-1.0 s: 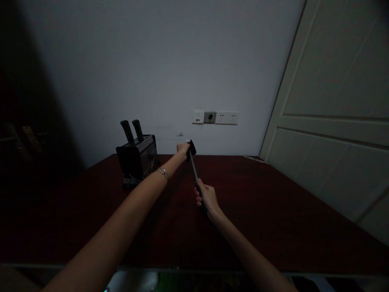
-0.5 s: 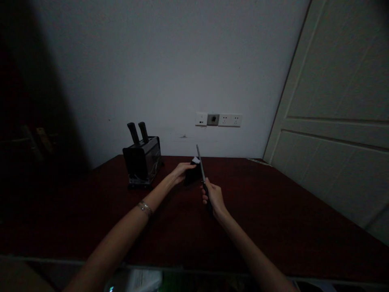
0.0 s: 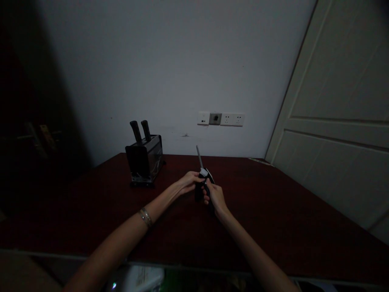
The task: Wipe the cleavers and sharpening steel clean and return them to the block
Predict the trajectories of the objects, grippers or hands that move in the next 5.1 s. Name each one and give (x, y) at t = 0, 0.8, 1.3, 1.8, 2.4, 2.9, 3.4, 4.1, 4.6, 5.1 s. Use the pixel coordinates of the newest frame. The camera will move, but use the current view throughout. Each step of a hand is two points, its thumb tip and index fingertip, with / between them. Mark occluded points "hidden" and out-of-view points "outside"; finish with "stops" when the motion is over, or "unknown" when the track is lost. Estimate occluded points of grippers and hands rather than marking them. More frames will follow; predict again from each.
black and white cleaning cloth: (202, 182) (199, 162) (194, 152) (194, 163) (193, 180) (202, 180) (202, 179) (195, 160) (193, 164) (198, 170)
left hand: (207, 181)/(206, 180) (201, 153)/(201, 154) (192, 145)/(191, 144) unknown

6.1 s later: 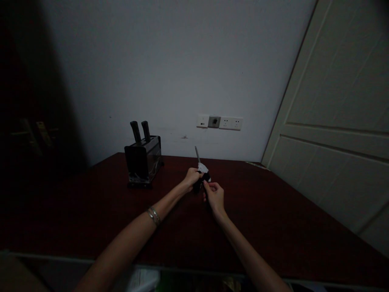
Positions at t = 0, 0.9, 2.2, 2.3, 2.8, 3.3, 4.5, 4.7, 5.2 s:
sharpening steel with black handle: (201, 168) (202, 178) (201, 166) (205, 160) (199, 157) (201, 158) (201, 158) (210, 158) (201, 157)
black and white cleaning cloth: (202, 175) (197, 159) (182, 170) (183, 168) (192, 166) (199, 171) (200, 172) (196, 171) (197, 170)
left hand: (205, 175)/(206, 176) (199, 155)/(200, 155) (183, 163)/(183, 165) (183, 163)/(183, 164) (195, 167)/(195, 166) (198, 172)/(203, 169) (200, 173)/(202, 174) (196, 171)/(196, 174) (197, 171)/(200, 169)
right hand: (205, 180)/(207, 186) (204, 181)/(206, 187) (202, 177)/(201, 176) (202, 173)/(203, 171) (199, 177)/(200, 174) (201, 176)/(199, 172) (203, 176)/(203, 179) (208, 172)/(208, 175) (200, 176)/(203, 176)

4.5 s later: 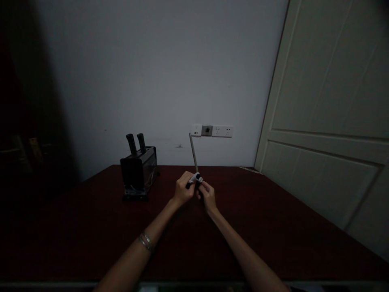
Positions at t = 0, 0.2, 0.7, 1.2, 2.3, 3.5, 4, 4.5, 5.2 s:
sharpening steel with black handle: (196, 166) (205, 166) (196, 166) (198, 167) (196, 165) (197, 167) (200, 169) (194, 166) (194, 165)
black and white cleaning cloth: (195, 180) (191, 179) (193, 178) (191, 178) (193, 176) (193, 177) (185, 176) (194, 177) (190, 176)
left hand: (196, 181)/(198, 182) (192, 180)/(192, 182) (193, 180)/(195, 177) (193, 180)/(195, 180) (195, 177)/(195, 181) (193, 179)/(195, 179) (185, 173)/(186, 174) (194, 179)/(196, 178) (189, 176)/(191, 177)

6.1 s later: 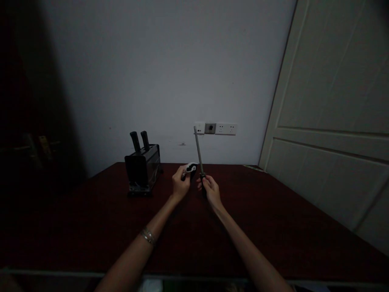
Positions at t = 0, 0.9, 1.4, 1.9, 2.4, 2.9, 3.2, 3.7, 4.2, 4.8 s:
black and white cleaning cloth: (190, 170) (197, 176) (184, 169) (197, 175) (190, 171) (200, 178) (197, 177) (202, 182) (199, 180) (189, 172)
left hand: (189, 172)/(191, 169) (196, 176)/(198, 174) (184, 168)/(186, 169) (197, 177)/(199, 175) (188, 169)/(189, 170) (197, 182)/(203, 176) (196, 177)/(199, 175) (200, 184)/(205, 179) (198, 180)/(201, 178) (189, 170)/(191, 170)
right hand: (202, 179)/(202, 178) (204, 180)/(202, 186) (203, 180)/(205, 179) (199, 182)/(201, 182) (204, 179)/(202, 179) (200, 181)/(200, 178) (204, 180)/(201, 185) (203, 181)/(202, 184) (205, 181)/(204, 187) (206, 180)/(201, 185)

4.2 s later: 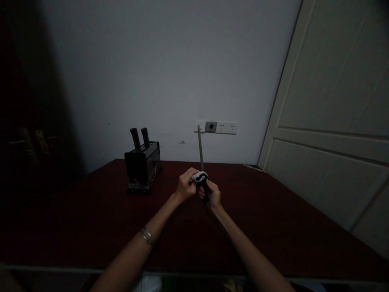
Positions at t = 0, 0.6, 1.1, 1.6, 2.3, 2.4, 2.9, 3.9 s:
sharpening steel with black handle: (202, 165) (204, 166) (205, 165) (196, 162) (208, 162) (208, 161) (207, 163) (195, 139)
black and white cleaning cloth: (199, 178) (189, 170) (198, 177) (196, 174) (192, 171) (199, 181) (200, 201) (194, 184)
left hand: (198, 178)/(201, 177) (189, 168)/(191, 168) (199, 176)/(200, 177) (196, 176)/(199, 173) (190, 175)/(195, 171) (193, 186)/(202, 183) (200, 213)/(206, 199) (191, 164)/(203, 158)
right hand: (205, 180)/(204, 186) (207, 179)/(201, 184) (208, 177)/(205, 184) (199, 181)/(200, 181) (206, 175)/(205, 177) (207, 175)/(205, 178) (206, 175)/(204, 177) (195, 143)/(188, 151)

